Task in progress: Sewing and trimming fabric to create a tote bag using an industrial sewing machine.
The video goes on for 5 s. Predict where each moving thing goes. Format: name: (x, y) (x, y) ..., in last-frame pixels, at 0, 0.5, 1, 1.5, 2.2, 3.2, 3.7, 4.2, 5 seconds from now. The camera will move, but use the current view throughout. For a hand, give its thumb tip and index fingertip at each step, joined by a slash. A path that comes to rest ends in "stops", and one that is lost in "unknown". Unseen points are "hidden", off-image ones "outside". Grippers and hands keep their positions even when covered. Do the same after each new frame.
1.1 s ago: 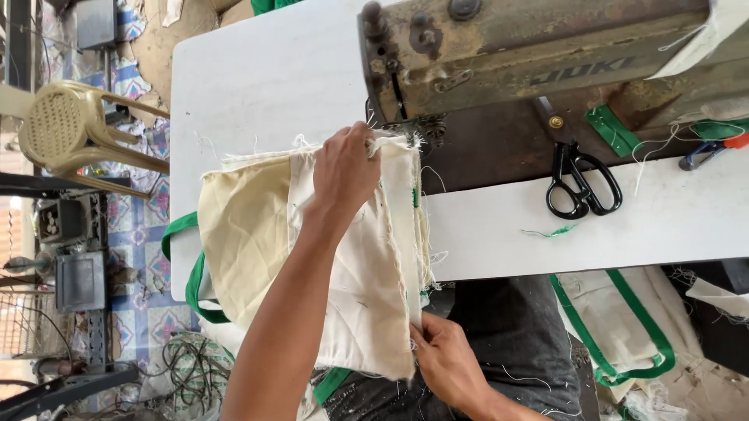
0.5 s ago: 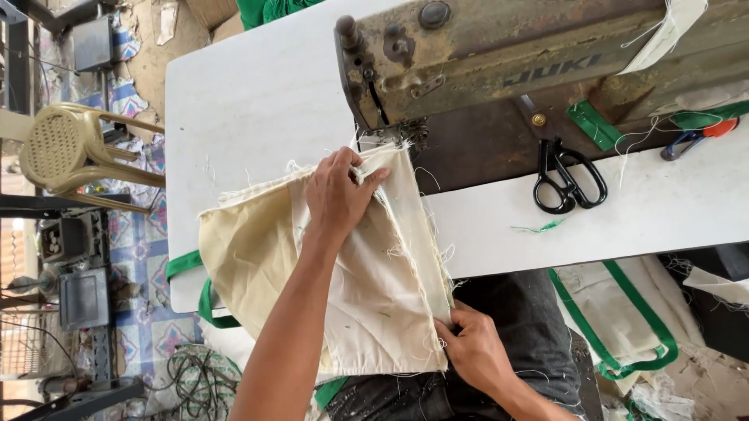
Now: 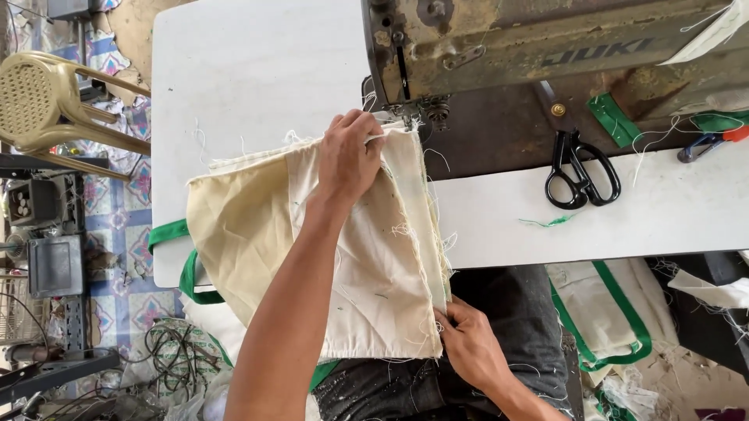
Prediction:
left hand: (377, 137)/(377, 137) (384, 135)/(394, 141) (407, 159)/(395, 141) (404, 166)/(388, 117) (384, 196)/(402, 188) (239, 302)/(242, 290) (220, 300)/(228, 281) (194, 300)/(182, 315) (385, 137)/(403, 135)
right hand: (429, 307)/(442, 341) (425, 317)/(429, 347) (432, 331)/(441, 354) (437, 342)/(457, 346) (431, 313)/(430, 302) (432, 291)/(435, 289) (433, 291)/(436, 293) (434, 295)/(440, 297) (441, 307)/(436, 294)

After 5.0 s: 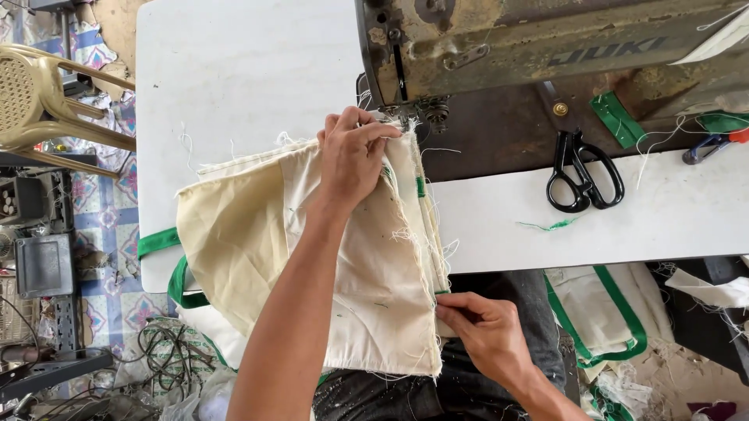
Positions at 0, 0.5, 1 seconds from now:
left hand: (381, 136)/(400, 133) (402, 145)/(393, 138) (388, 133)/(385, 137)

